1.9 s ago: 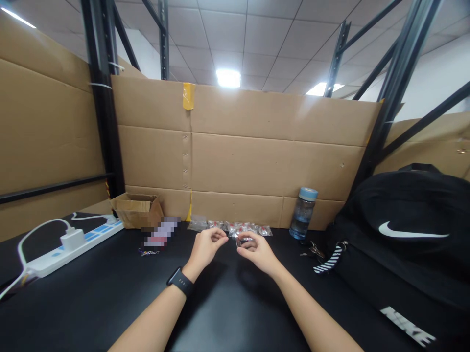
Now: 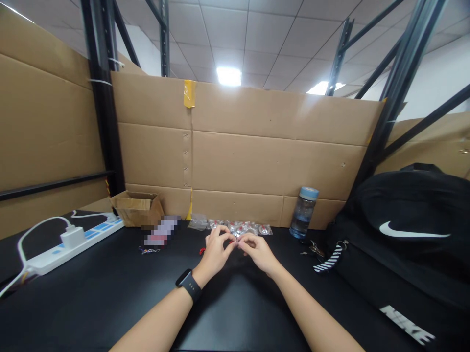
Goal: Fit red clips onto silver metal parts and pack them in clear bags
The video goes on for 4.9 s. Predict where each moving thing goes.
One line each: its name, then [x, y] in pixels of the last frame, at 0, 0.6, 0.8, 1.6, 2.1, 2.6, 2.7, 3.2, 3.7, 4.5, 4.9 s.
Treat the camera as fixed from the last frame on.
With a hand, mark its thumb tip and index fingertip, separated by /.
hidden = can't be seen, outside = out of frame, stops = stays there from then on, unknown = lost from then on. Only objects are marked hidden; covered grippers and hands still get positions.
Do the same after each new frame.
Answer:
silver metal disc: [238, 242] [239, 246] [238, 250] [237, 269] stops
silver metal disc: hidden hidden hidden hidden hidden [263, 251] [263, 251] [264, 248] [262, 244] [247, 241] [243, 240]
small red clip: [236, 242] [240, 246] [241, 250] [238, 264] stops
small red clip: hidden hidden hidden [209, 252] [209, 252] hidden hidden hidden hidden [234, 240] [234, 240]
small clear plastic bag: [199, 223] [199, 223] [199, 223] [200, 225] [200, 229] [239, 245] stops
left hand: [235, 242]/[236, 243] [237, 241]/[241, 242] [242, 256]/[242, 253] [201, 239]/[201, 233] [200, 235]/[198, 239] [238, 251]/[238, 254] [239, 253]/[239, 257] [218, 257]/[224, 255] [214, 253]/[217, 255] [237, 241]/[239, 242] [242, 245]/[244, 244]
right hand: [240, 244]/[239, 247] [241, 248]/[241, 252] [243, 247]/[242, 251] [242, 262]/[239, 262] [250, 254]/[246, 252] [264, 258]/[257, 251] [264, 258]/[259, 255] [264, 255]/[260, 247] [261, 252]/[256, 246] [248, 249]/[244, 236] [242, 247]/[243, 234]

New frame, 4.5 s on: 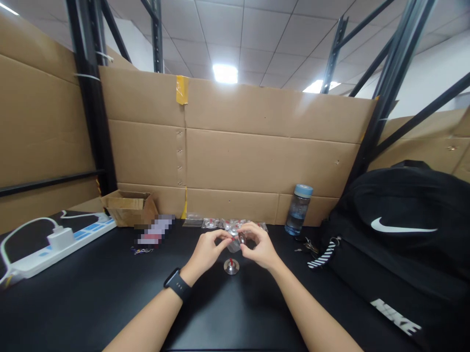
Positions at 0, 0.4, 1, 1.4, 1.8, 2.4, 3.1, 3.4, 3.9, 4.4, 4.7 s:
silver metal disc: [231, 267] [231, 267] [231, 267] [231, 267] [231, 267] [231, 267] [231, 267] [231, 267] [230, 270] [231, 264] [230, 243]
silver metal disc: [241, 239] [237, 238] [233, 234] [232, 236] [230, 237] [232, 236] [238, 249] [246, 261] [247, 272] [245, 268] [237, 242]
small red clip: [232, 263] [232, 263] [232, 263] [232, 263] [232, 263] [232, 263] [232, 263] [232, 263] [231, 267] [231, 261] [226, 240]
small red clip: [228, 239] [229, 238] [229, 237] [229, 236] [228, 237] [231, 236] [239, 246] [248, 256] [249, 265] [249, 262] [242, 239]
left hand: [231, 239]/[233, 240] [236, 243]/[238, 242] [229, 234]/[231, 234] [229, 236]/[231, 236] [227, 237]/[229, 237] [229, 237]/[230, 238] [237, 250]/[239, 248] [228, 256]/[234, 255] [233, 274]/[241, 272] [228, 262]/[233, 267] [231, 242]/[233, 244]
right hand: [242, 247]/[238, 234] [236, 245]/[237, 232] [233, 244]/[237, 235] [233, 241]/[236, 234] [231, 242]/[233, 237] [235, 238]/[232, 238] [242, 245]/[241, 247] [252, 257]/[251, 257] [252, 273]/[244, 269] [250, 265]/[247, 266] [242, 238]/[240, 241]

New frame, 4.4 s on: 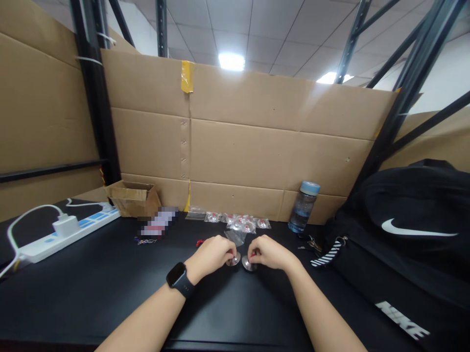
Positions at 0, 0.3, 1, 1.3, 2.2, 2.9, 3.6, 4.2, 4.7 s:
silver metal disc: [234, 259] [234, 238] [238, 236] [245, 233] [253, 231] [255, 261] [248, 254] [243, 251] hidden
silver metal disc: [248, 263] [241, 237] [241, 236] [247, 233] [255, 231] [256, 261] [249, 254] [245, 251] hidden
small red clip: [234, 255] [230, 235] hidden hidden hidden hidden hidden hidden hidden
small red clip: [251, 257] [245, 234] [245, 234] [250, 231] [254, 229] [256, 257] [248, 252] hidden hidden
small clear plastic bag: [235, 237] [236, 237] [237, 240] [237, 240] [245, 253] [240, 252] stops
left hand: [231, 256]/[235, 262] [235, 237]/[237, 239] [235, 236]/[236, 236] [233, 251]/[237, 235] [238, 262]/[244, 258] [242, 260]/[240, 259] [241, 263]/[245, 256] [235, 263]/[245, 250] [239, 264]/[243, 249]
right hand: [253, 260]/[250, 262] [246, 234]/[244, 236] [241, 239]/[237, 227] [244, 237]/[243, 222] [250, 238]/[247, 224] [259, 276]/[251, 264] [246, 267]/[246, 258] [248, 257]/[244, 245] [245, 255]/[241, 241]

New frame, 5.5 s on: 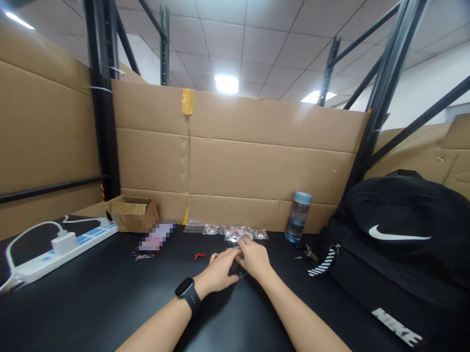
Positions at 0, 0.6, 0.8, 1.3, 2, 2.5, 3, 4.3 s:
small clear plastic bag: [239, 264] [237, 260] [236, 259] [236, 246] [237, 256] [237, 257] [237, 254] [236, 241]
left hand: [236, 278]/[244, 255] [224, 266]/[240, 253] [231, 263]/[236, 255] [230, 256]/[234, 249] [229, 256]/[237, 256] [229, 260]/[234, 260] [228, 254]/[231, 247] [202, 255]/[209, 254]
right hand: [239, 255]/[240, 247] [253, 255]/[245, 248] [245, 261]/[243, 256] [243, 252]/[244, 253] [247, 256]/[239, 251] [242, 260]/[240, 261] [245, 256]/[241, 245] [262, 274]/[253, 259]

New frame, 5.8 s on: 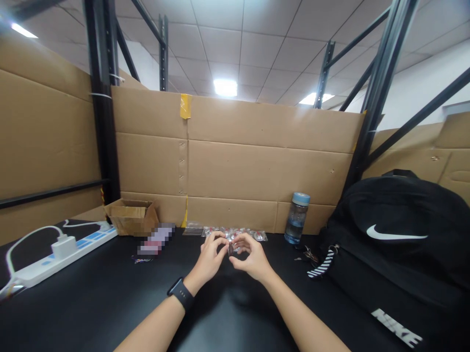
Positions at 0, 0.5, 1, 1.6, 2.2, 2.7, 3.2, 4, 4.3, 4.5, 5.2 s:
silver metal disc: [232, 249] [231, 248] [232, 245] [232, 246] [229, 246] [229, 252] [233, 273] stops
silver metal disc: hidden hidden hidden hidden hidden hidden hidden [253, 269] [253, 270] [253, 272] [261, 264]
small red clip: [226, 245] [228, 247] [229, 245] [230, 246] [229, 245] [232, 247] [235, 268] stops
small red clip: hidden hidden hidden hidden hidden hidden hidden hidden [225, 257] [225, 268] [227, 257]
left hand: [227, 244]/[230, 246] [228, 246]/[230, 248] [228, 245]/[229, 246] [229, 247]/[232, 248] [227, 247]/[229, 249] [224, 243]/[230, 240] [220, 262]/[220, 248] [213, 255]/[221, 258] [219, 255]/[228, 253] [223, 268]/[228, 259] [220, 262]/[224, 263]
right hand: [233, 260]/[235, 243] [232, 255]/[233, 248] [233, 251]/[237, 245] [232, 253]/[236, 246] [231, 252]/[232, 248] [234, 250]/[234, 254] [237, 265]/[237, 267] [259, 280]/[250, 263] [255, 280]/[251, 265] [257, 283]/[250, 265] [263, 275]/[255, 263]

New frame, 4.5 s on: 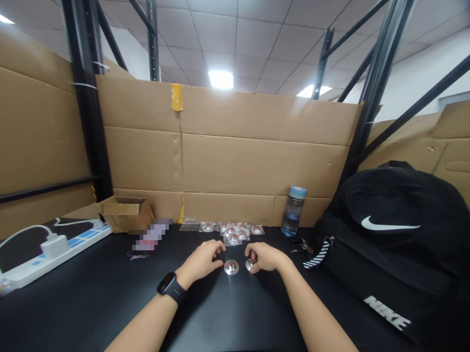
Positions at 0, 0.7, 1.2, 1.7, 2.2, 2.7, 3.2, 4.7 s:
silver metal disc: [250, 265] [258, 257] [231, 239] [227, 240] [228, 240] [228, 241] [229, 241] [232, 248]
small red clip: [222, 262] [224, 251] [225, 243] [225, 241] [227, 240] [227, 241] [229, 240] [237, 245]
left hand: [220, 261]/[225, 253] [217, 256]/[221, 257] [226, 245]/[228, 245] [225, 241]/[227, 240] [226, 242]/[227, 242] [225, 243]/[227, 243] [229, 242]/[229, 245] [197, 235]/[195, 223]
right hand: [254, 275]/[247, 258] [260, 267]/[252, 256] [230, 250]/[229, 234] [227, 250]/[228, 237] [228, 250]/[232, 242] [227, 249]/[231, 244] [231, 243]/[229, 245] [238, 244]/[238, 247]

